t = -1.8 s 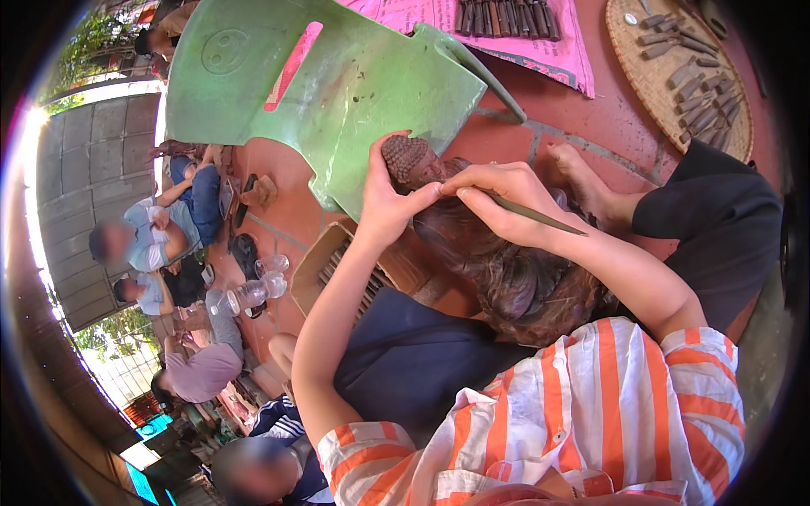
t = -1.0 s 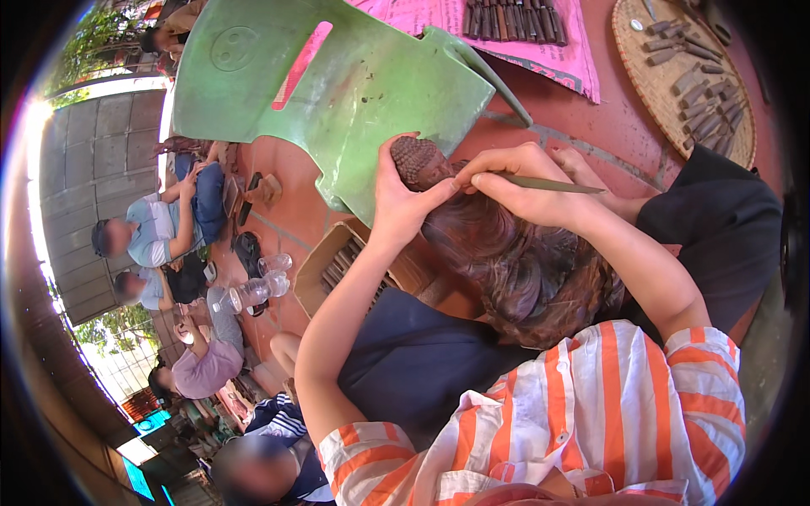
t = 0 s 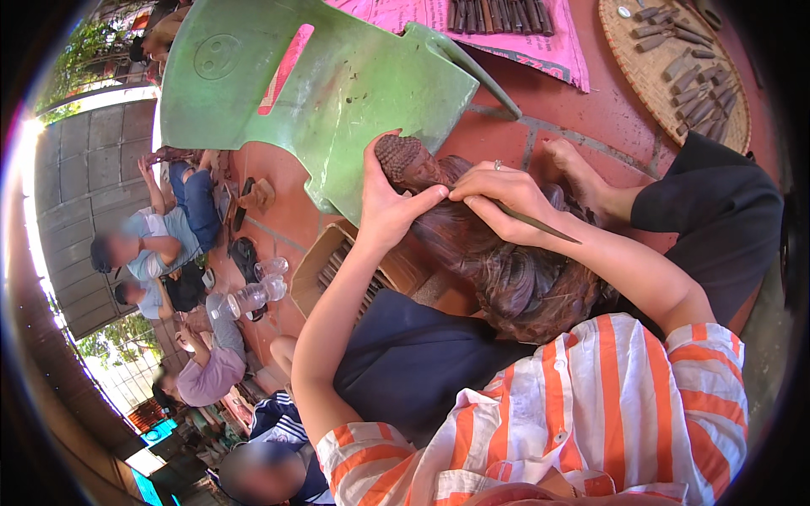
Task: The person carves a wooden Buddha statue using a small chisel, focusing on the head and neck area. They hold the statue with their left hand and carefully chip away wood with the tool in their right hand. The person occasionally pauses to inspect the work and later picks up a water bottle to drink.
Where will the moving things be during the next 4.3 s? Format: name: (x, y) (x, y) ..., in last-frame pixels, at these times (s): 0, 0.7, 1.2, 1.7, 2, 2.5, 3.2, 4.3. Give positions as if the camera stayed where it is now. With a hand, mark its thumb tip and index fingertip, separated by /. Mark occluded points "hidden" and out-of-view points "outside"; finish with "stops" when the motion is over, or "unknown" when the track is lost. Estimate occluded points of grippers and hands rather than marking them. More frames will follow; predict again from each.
wooden Buddha statue: (494, 249) (494, 251) (496, 249) (498, 250) (496, 253) (496, 252) (497, 245) (514, 251)
long thin metal chisel: (521, 218) (517, 205) (520, 202) (523, 204) (515, 225) (514, 224) (560, 207) (614, 212)
left hand: (445, 186)/(397, 131) (441, 187)/(393, 133) (446, 187)/(396, 133) (448, 187)/(393, 130) (443, 194)/(389, 127) (442, 191)/(390, 130) (393, 169)/(372, 139) (443, 226)/(443, 202)
right hand: (472, 199)/(461, 194) (470, 193)/(455, 191) (472, 191)/(457, 190) (475, 192)/(462, 192) (470, 207)/(458, 203) (467, 206)/(458, 200) (525, 191)/(519, 185) (567, 185)/(547, 157)

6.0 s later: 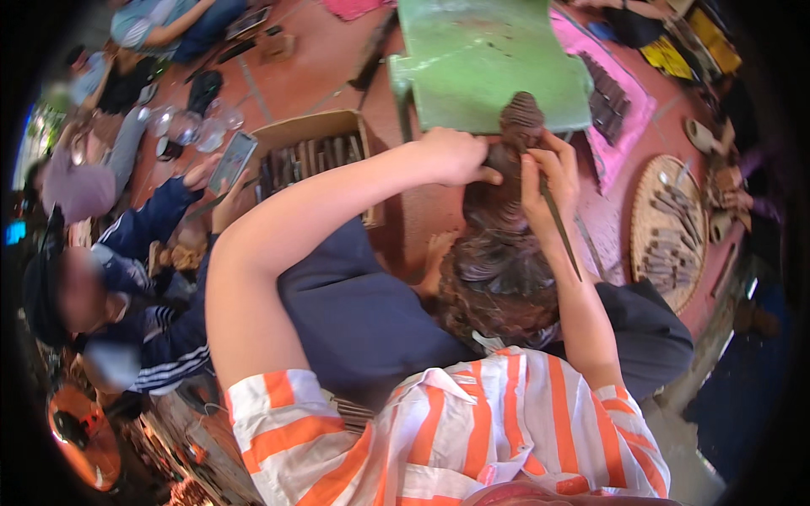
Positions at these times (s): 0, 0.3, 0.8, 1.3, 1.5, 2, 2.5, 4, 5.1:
long thin metal chisel: (552, 213) (552, 216) (566, 217) (567, 207) (567, 203) (590, 213) (593, 218) (612, 228) (564, 213)
smartphone: (232, 163) (232, 163) (232, 163) (232, 163) (232, 163) (232, 163) (241, 153) (340, 112) (340, 112)
left hand: (498, 184)/(487, 143) (494, 183)/(480, 142) (497, 182)/(476, 145) (496, 182)/(473, 146) (498, 183)/(473, 147) (239, 149)/(214, 119) (249, 182)/(223, 163) (462, 39)/(432, 10) (518, 96)/(511, 90)
right hand: (527, 158)/(531, 149) (526, 161)/(528, 154) (531, 160)/(533, 154) (530, 156)/(533, 148) (532, 154)/(533, 148) (548, 169)/(544, 164) (557, 182)/(550, 177) (575, 195)/(561, 187) (523, 159)/(528, 154)

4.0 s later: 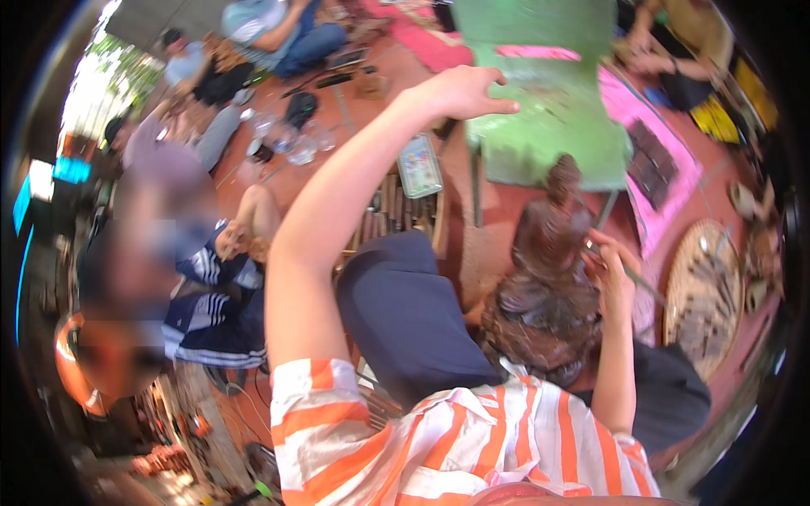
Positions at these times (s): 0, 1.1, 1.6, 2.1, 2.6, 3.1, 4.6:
long thin metal chisel: (637, 278) (591, 259) (590, 252) (603, 248) (596, 247) (596, 252) (592, 255)
left hand: (518, 109)/(498, 81) (561, 158)/(560, 153) stops
right hand: (606, 247)/(596, 239) (561, 211)/(566, 207) stops

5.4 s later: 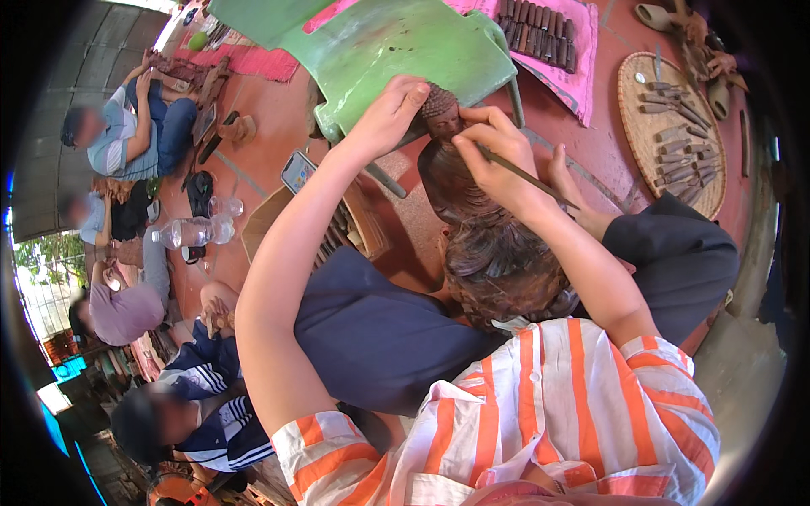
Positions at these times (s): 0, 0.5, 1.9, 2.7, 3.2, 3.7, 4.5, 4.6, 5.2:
long thin metal chisel: (516, 171) (611, 230) (492, 224) (493, 215) (497, 209) (492, 205) (506, 199) (506, 214) (486, 212)
left hand: (427, 87)/(430, 87) (428, 151)/(415, 91) (446, 150)/(427, 91) (438, 149)/(429, 93) stops
right hand: (458, 139)/(461, 135) (570, 200)/(563, 206) (457, 177)/(456, 168) (459, 173)/(455, 166) (461, 171)/(457, 161) (456, 165)/(450, 159) (470, 163)/(463, 156) (471, 180)/(464, 173) (455, 173)/(451, 163)

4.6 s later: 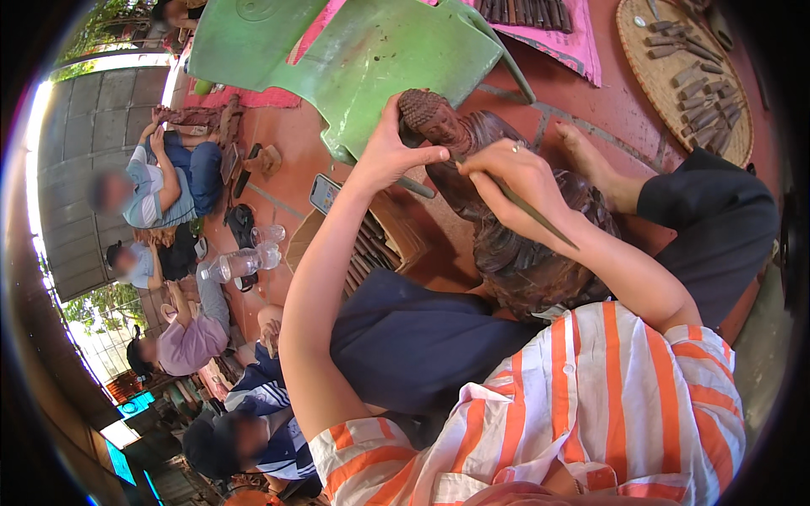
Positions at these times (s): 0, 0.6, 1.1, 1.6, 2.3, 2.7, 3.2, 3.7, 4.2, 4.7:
long thin metal chisel: (521, 205) (502, 205) (505, 205) (498, 199) (605, 227) (609, 233) (562, 167) (536, 143) (531, 129) (528, 146)
left hand: (446, 150)/(420, 92) (443, 148)/(424, 90) (444, 147)/(422, 91) (443, 148)/(423, 93) (435, 147)/(414, 92) (416, 154)/(409, 107) (434, 170)/(408, 93) (435, 172)/(414, 95) stops
right hand: (479, 176)/(471, 170) (464, 170)/(456, 162) (467, 171)/(460, 163) (462, 167)/(456, 161) (574, 203)/(569, 193) (579, 200)/(574, 189) (506, 155)/(499, 142) (454, 131)/(454, 118) (453, 127)/(457, 124) (457, 132)/(458, 128)

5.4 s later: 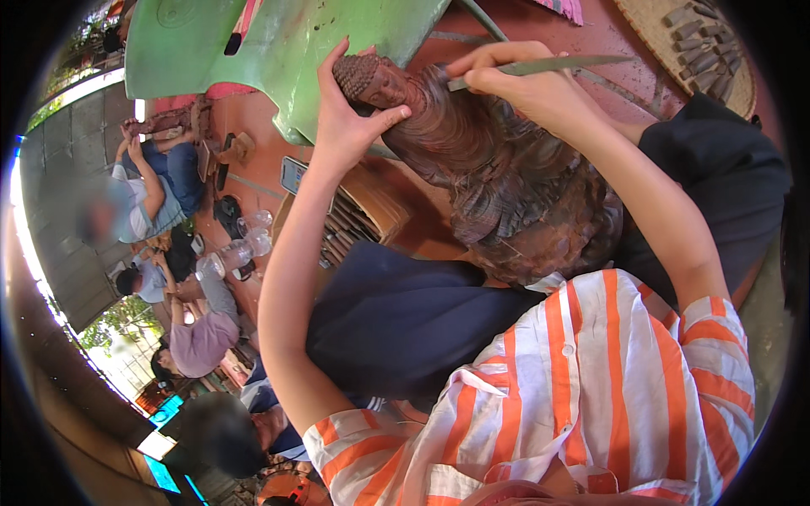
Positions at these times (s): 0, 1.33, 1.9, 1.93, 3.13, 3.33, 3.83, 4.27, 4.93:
long thin metal chisel: (538, 66) (476, 49) (481, 24) (485, 25) (492, 67) (498, 59) (501, 62) (503, 77) (506, 71)
right hand: (467, 77)/(461, 79) (405, 83)/(410, 77) (410, 65)/(416, 66) (411, 67)/(416, 66) (408, 89)/(413, 80) (417, 77)/(418, 72) (422, 76)/(419, 72) (428, 80)/(421, 79) (435, 71)/(423, 67)

